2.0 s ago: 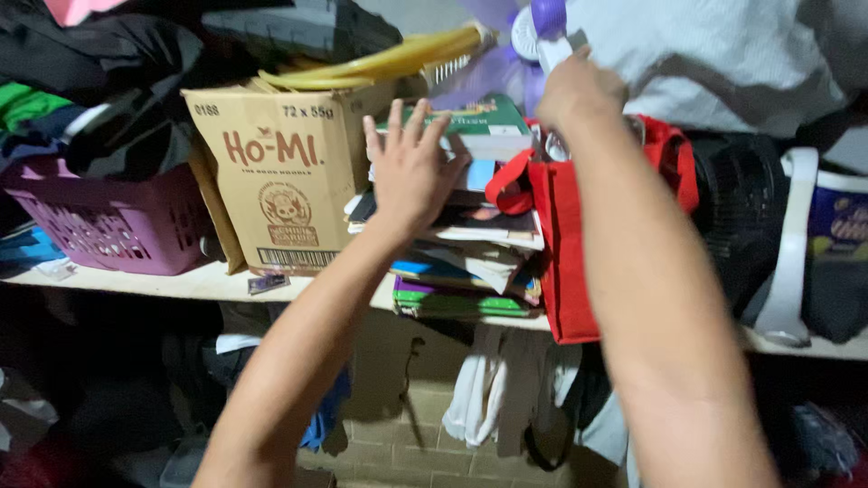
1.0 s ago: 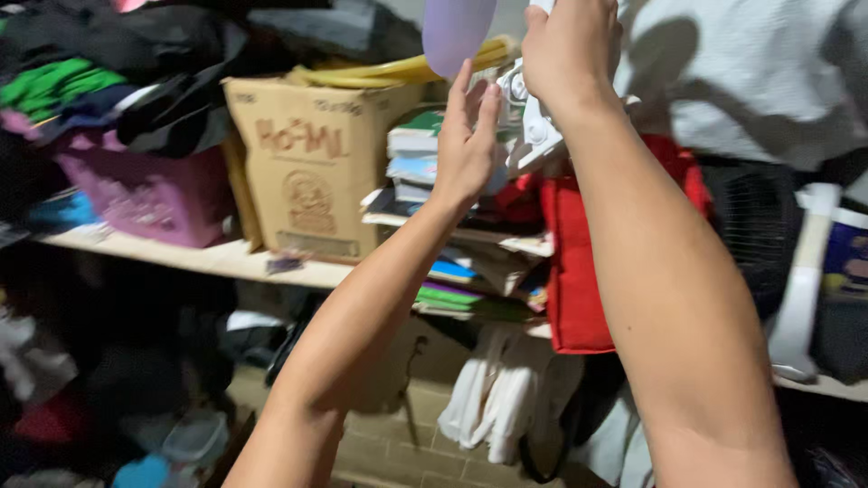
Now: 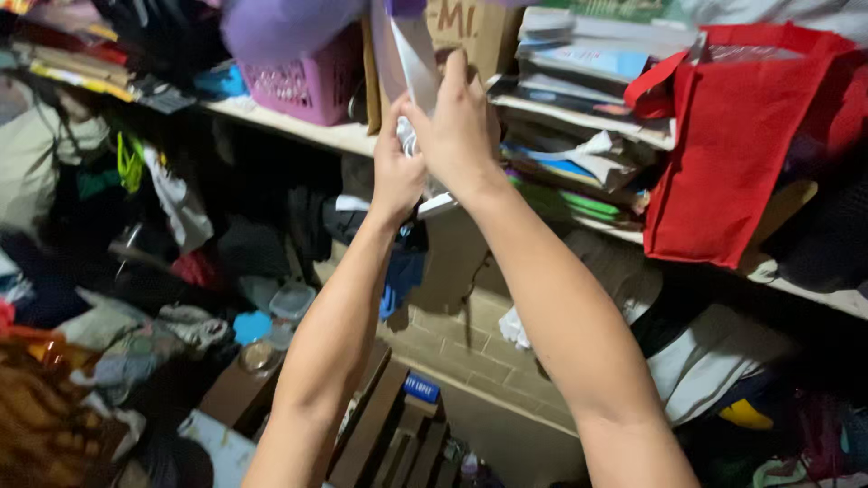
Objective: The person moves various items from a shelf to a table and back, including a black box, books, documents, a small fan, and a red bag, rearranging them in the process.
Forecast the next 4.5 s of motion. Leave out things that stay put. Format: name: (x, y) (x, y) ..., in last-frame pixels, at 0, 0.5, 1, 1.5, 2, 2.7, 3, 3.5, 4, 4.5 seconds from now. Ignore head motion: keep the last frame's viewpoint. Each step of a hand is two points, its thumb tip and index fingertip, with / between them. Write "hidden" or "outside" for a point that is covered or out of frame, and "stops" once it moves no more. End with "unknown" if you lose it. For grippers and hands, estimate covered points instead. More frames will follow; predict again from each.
small purple and white fan: (411, 54) (349, 213) (261, 288) (101, 277) outside outside outside outside outside outside
left hand: (444, 138)/(416, 93) (388, 276)/(360, 242) (290, 341)/(271, 319) (148, 321)/(128, 307) outside outside outside outside outside outside
right hand: (411, 101)/(447, 69) (425, 287)/(392, 298) (329, 340)/(353, 372) (152, 316)/(162, 303) outside outside outside outside outside outside

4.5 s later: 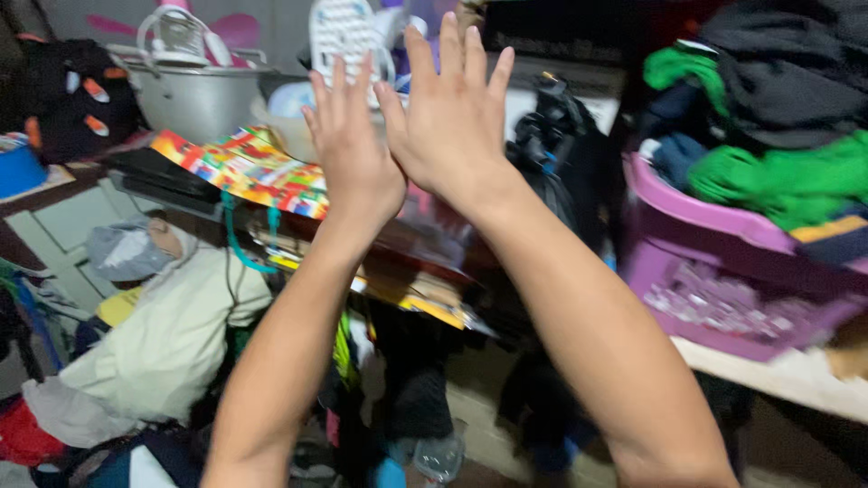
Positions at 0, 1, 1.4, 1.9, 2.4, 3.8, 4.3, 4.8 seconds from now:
left hand: (399, 133)/(369, 63) outside outside outside outside outside outside outside
right hand: (387, 93)/(422, 32) outside outside outside outside outside outside outside

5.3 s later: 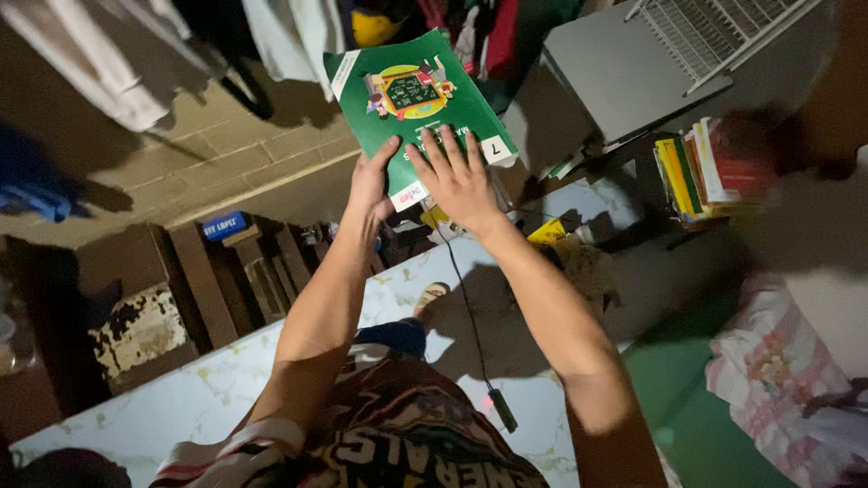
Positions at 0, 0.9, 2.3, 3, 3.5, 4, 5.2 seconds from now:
book stack with green math textbook on top: (416, 108) (664, 120) (777, 126) stops
left hand: (397, 138)/(399, 125) (616, 152)/(609, 140) (618, 130)/(636, 84) (336, 3)/outside outside unknown
right hand: (428, 169)/(413, 140) (641, 172)/(637, 144) (641, 109)/(656, 54) (378, 34)/outside outside outside unknown

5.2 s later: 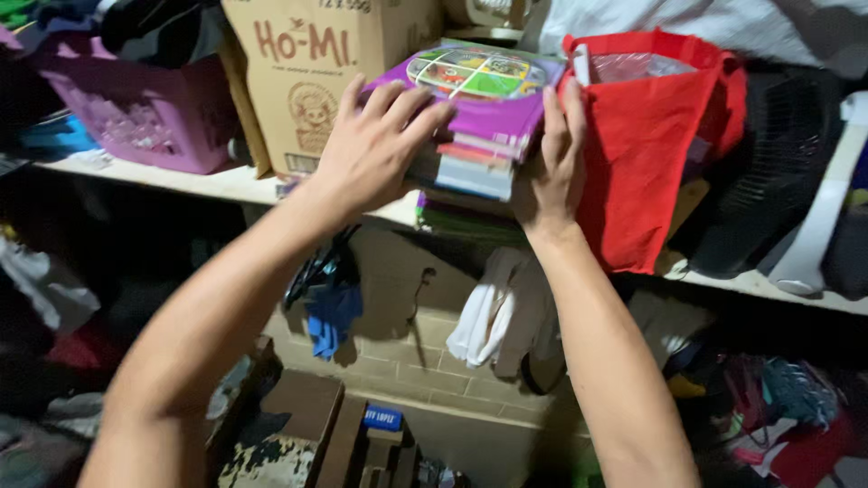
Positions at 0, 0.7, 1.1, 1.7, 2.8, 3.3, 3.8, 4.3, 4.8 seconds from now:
book stack with purple textbook on top: (468, 102) (520, 265) (572, 396) outside outside outside outside outside hidden
left hand: (416, 152)/(446, 102) (458, 339)/(430, 279) (472, 403)/(464, 395) outside outside outside outside outside (697, 426)/(763, 383)
right hand: (489, 143)/(547, 92) (494, 303)/(503, 266) (573, 427)/(574, 370) outside/(812, 477) outside outside outside outside (725, 426)/(755, 348)

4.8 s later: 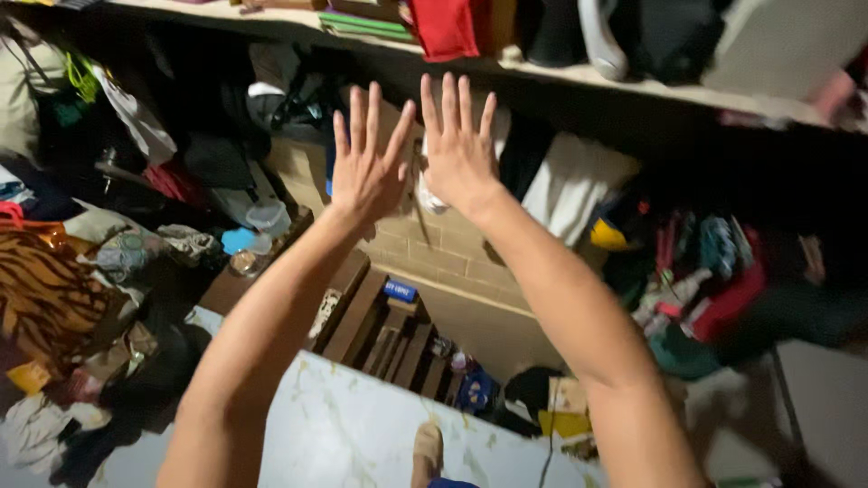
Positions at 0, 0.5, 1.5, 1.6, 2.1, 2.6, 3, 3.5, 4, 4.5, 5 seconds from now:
black sticker-covered folder with papers: hidden outside outside outside outside (338, 86) (365, 182) (378, 194) (444, 245) (682, 273) (715, 306)
left hand: (410, 153)/(410, 97) (345, 38)/outside outside outside (307, 55)/(288, 10) (312, 130)/(307, 98) (332, 216)/(339, 203) (341, 226)/(350, 218) (409, 263)/(417, 250) (523, 295)/(511, 290) (588, 331)/(596, 303)
right hand: (430, 155)/(430, 79) (360, 14)/outside outside outside (360, 14)/outside (391, 165)/(402, 129) (414, 192)/(424, 171) (405, 213)/(423, 194) (474, 238)/(483, 228) (677, 340)/(706, 326) outside/(850, 368)

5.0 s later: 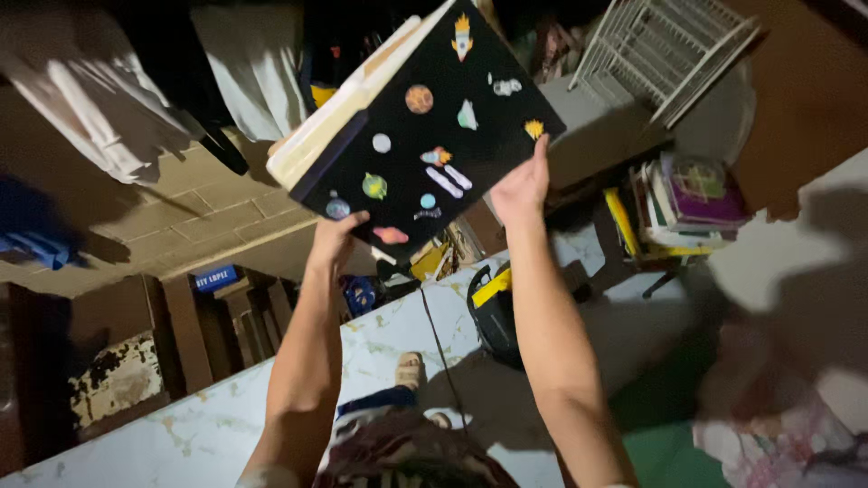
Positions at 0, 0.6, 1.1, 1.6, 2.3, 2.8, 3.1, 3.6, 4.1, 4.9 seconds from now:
black sticker-covered folder with papers: (420, 133) (444, 152) (507, 199) (526, 253) (561, 301) (548, 264) (561, 251) (590, 200) (571, 156) (615, 119)
left hand: (359, 215)/(353, 188) (364, 202)/(360, 181) (449, 254)/(447, 241) (487, 287)/(484, 278) (526, 362)/(505, 351) (538, 330)/(533, 323) (494, 308)/(504, 304) (553, 263)/(548, 252) (542, 212)/(529, 194) (545, 230)/(534, 191)
right hand: (543, 142)/(515, 122) (554, 153)/(538, 155) (558, 199)/(545, 196) (589, 295)/(599, 272) (576, 346)/(575, 314) (562, 319)/(567, 301) (584, 300)/(583, 277) (611, 246)/(625, 223) (611, 213)/(603, 179) (547, 172)/(500, 189)

